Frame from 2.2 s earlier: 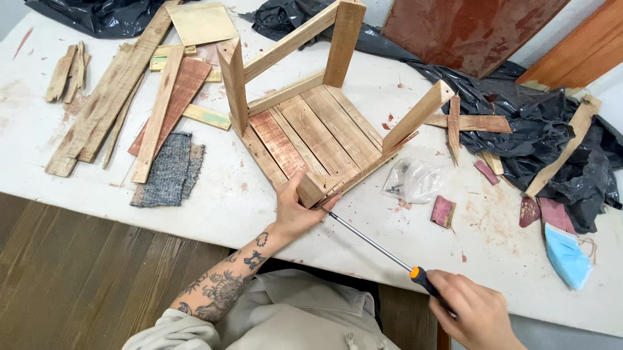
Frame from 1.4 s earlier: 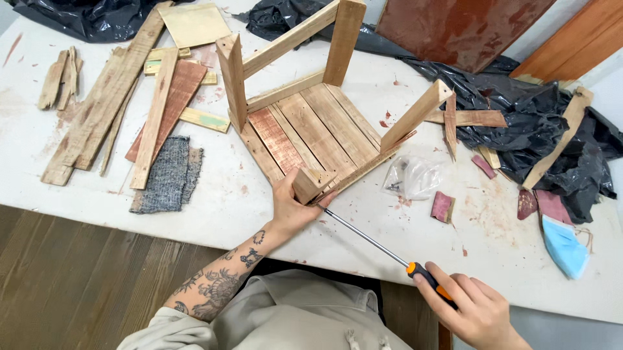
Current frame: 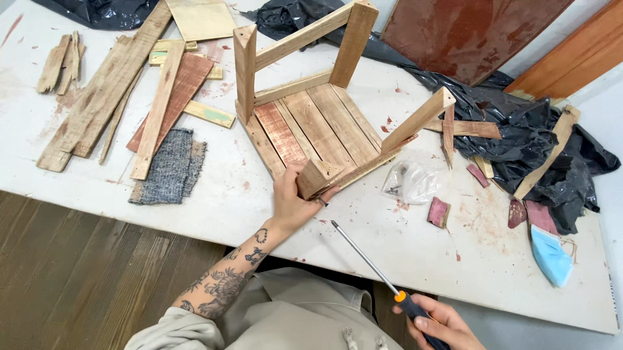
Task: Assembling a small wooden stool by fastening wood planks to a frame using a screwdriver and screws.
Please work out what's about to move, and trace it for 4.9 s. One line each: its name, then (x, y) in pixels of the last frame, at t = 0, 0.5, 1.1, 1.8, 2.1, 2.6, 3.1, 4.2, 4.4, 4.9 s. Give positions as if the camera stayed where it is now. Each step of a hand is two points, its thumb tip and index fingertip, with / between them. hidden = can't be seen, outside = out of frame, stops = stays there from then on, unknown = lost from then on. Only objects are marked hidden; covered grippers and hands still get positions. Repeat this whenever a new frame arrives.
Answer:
screwdriver with black and orange handle: (389, 286) (415, 220) (364, 164) (519, 186) (559, 225) (389, 146) (388, 207) (369, 268) stops
reddish-brown plank with a broken end: (368, 167) (368, 167) (375, 166) (426, 197) (444, 231) (397, 220) stops
left hand: (336, 190)/(307, 172) (323, 200)/(321, 197) (305, 200)/(308, 197) (302, 227)/(292, 234) (352, 263)/(354, 244) (307, 236)/(289, 248) (300, 216)/(299, 215) (322, 207)/(330, 206) (320, 204)/(330, 203) (317, 201)/(326, 201)
right hand: (414, 318)/(395, 308) (367, 239)/(383, 247) (333, 187)/(340, 177) (437, 200)/(446, 194) (467, 223)/(477, 220) (383, 181)/(386, 178) (401, 249)/(398, 214) (401, 303)/(377, 276) (385, 300)/(374, 270) (393, 303)/(374, 275)

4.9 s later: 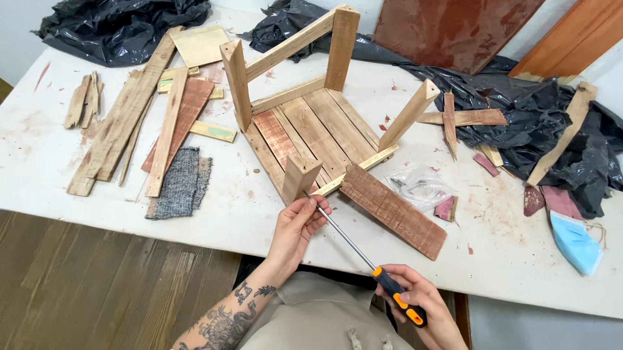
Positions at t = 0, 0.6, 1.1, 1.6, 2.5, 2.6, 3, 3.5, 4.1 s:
screwdriver with black and orange handle: (369, 263) (364, 261) (364, 265) (367, 262) (395, 180) (395, 179) (440, 187) (483, 191) (516, 209)
reddish-brown plank with a broken end: (393, 211) (393, 211) (393, 211) (393, 211) (388, 213) (388, 215) (401, 213) (414, 188) (428, 199)
left hand: (314, 201)/(324, 201) (313, 201)/(318, 203) (314, 203)/(322, 202) (313, 204)/(324, 201) (308, 204)/(320, 201) (308, 205)/(319, 201) (308, 205)/(319, 201) (304, 222)/(308, 223) (245, 199)/(260, 204)
right hand: (398, 297)/(379, 270) (385, 292)/(376, 266) (385, 294)/(375, 269) (385, 292)/(383, 271) (389, 215)/(400, 205) (393, 216)/(401, 204) (423, 219)/(427, 213) (449, 198)/(453, 201) (461, 209)/(481, 228)

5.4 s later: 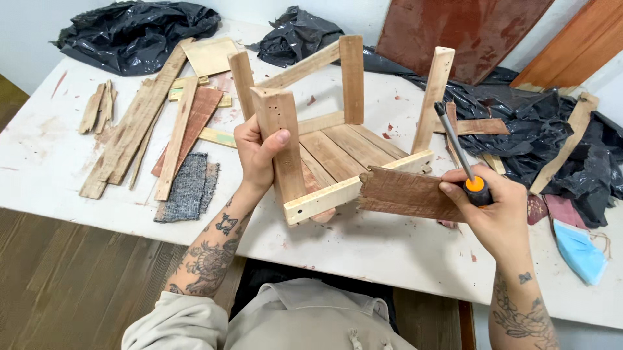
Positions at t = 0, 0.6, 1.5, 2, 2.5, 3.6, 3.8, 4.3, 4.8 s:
screwdriver with black and orange handle: (465, 165) (338, 101) (319, 79) (323, 78) (318, 67) (468, 40) (459, 41) (465, 42) (484, 44)
wooden stool frame: (336, 146) (339, 147) (334, 147) (335, 145) (331, 135) (339, 125) (338, 122) (337, 130) (338, 134)
reddish-brown plank with a broken end: (414, 194) (377, 131) (348, 122) (348, 123) (339, 118) (349, 98) (344, 106) (346, 97) (347, 98)
left hand: (285, 131)/(271, 140) (268, 102)/(258, 123) (258, 96)/(258, 107) (258, 90)/(260, 99) (248, 77)/(258, 58) (276, 96)/(271, 87) (271, 84)/(267, 76) (267, 72)/(264, 73) (255, 68)/(250, 73)
right hand: (444, 182)/(447, 182) (365, 119)/(383, 111) (338, 107)/(354, 101) (340, 107)/(354, 102) (332, 98)/(345, 94) (436, 77)/(434, 42) (418, 89)/(425, 45) (431, 69)/(427, 67) (440, 70)/(441, 77)

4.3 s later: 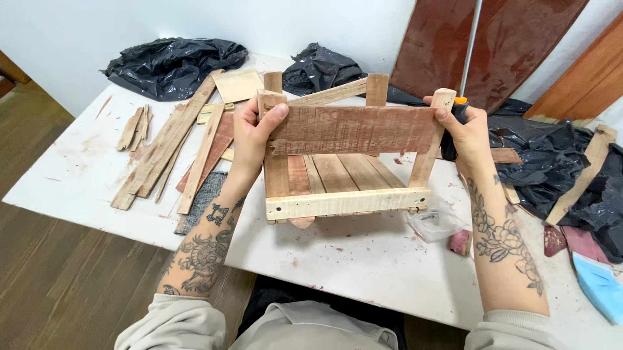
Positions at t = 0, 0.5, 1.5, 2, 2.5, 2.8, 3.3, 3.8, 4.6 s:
screwdriver with black and orange handle: (463, 83) (481, 84) (500, 103) (482, 107) (503, 132) (507, 163) (487, 187) (487, 151) (489, 115)
wooden stool frame: (346, 157) (347, 162) (350, 171) (341, 174) (338, 176) (337, 178) (340, 179) (347, 183) (351, 173)
reddish-brown plank with a broken end: (352, 129) (352, 129) (355, 139) (346, 147) (346, 173) (353, 200) (349, 216) (353, 183) (362, 143)
left hand: (283, 106)/(281, 107) (273, 103)/(269, 107) (265, 114)/(264, 115) (265, 121)/(260, 125) (258, 155)/(251, 150) (273, 193)/(256, 178) (286, 214)/(266, 195) (285, 168)/(275, 163) (293, 113)/(290, 111)
right hand: (432, 105)/(430, 103) (442, 106)/(443, 112) (434, 143)/(458, 122) (426, 151)/(446, 135) (435, 180)/(465, 150) (432, 208)/(456, 178) (420, 223)/(442, 194) (429, 190)/(450, 172) (440, 146)/(452, 136)

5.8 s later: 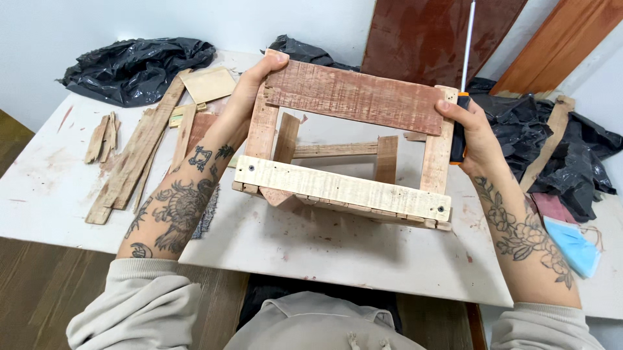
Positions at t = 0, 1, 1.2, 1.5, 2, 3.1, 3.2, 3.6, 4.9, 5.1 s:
screwdriver with black and orange handle: (463, 83) (473, 84) (473, 85) (474, 87) (476, 87) (428, 62) (433, 63) (441, 71) (395, 89) (416, 67)
wooden stool frame: (346, 160) (345, 167) (345, 167) (344, 169) (343, 168) (341, 156) (342, 156) (344, 162) (327, 143) (352, 147)
reddish-brown plank with a broken end: (354, 97) (356, 106) (357, 107) (356, 110) (356, 112) (335, 95) (337, 95) (339, 101) (301, 81) (308, 104)
left hand: (286, 57)/(290, 70) (282, 66)/(278, 79) (282, 67)/(278, 82) (282, 71)/(288, 90) (276, 77)/(285, 85) (255, 72)/(265, 79) (258, 73)/(267, 78) (260, 78)/(270, 80) (247, 92)/(248, 94) (293, 149)/(289, 140)
right hand: (439, 104)/(435, 94) (443, 112)/(448, 98) (444, 113)/(449, 99) (446, 115)/(451, 101) (444, 117)/(452, 98) (405, 77)/(407, 85) (410, 78)/(412, 86) (424, 87)/(418, 87) (374, 118)/(374, 110) (389, 97)/(399, 91)

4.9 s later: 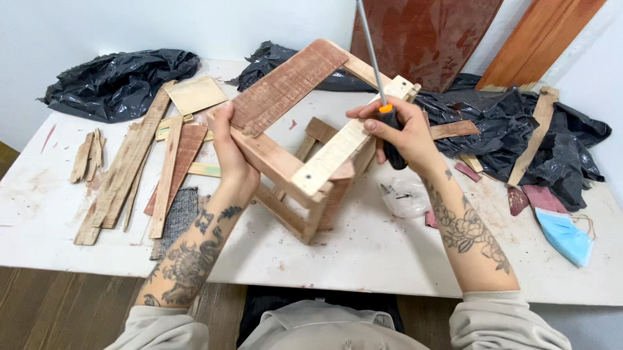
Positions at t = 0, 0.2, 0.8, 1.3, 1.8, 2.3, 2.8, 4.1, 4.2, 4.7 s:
screwdriver with black and orange handle: (382, 92) (401, 69) (387, 55) (497, 70) (392, 231) (400, 213) (409, 205) (396, 228) (392, 232) (390, 231)
wooden stool frame: (316, 151) (341, 154) (355, 146) (345, 149) stops
reddish-brown plank with a broken end: (287, 87) (295, 112) (314, 139) (315, 141) (315, 141) (314, 139) (316, 138) (309, 153) stops
left hand: (232, 104)/(234, 105) (282, 159)/(278, 149) (382, 207)/(386, 197) (289, 208)/(293, 219) (224, 75)/(234, 72) (242, 83)/(253, 80) (248, 82)/(259, 78) (243, 96)/(251, 93) stops
right hand: (362, 123)/(361, 115) (376, 100)/(385, 93) (370, 88)/(378, 83) (449, 99)/(460, 84) (384, 221)/(387, 196) (371, 210)/(377, 192) (373, 205)/(375, 192) (361, 232)/(371, 203) (360, 232)/(368, 205) (360, 236)/(396, 192)

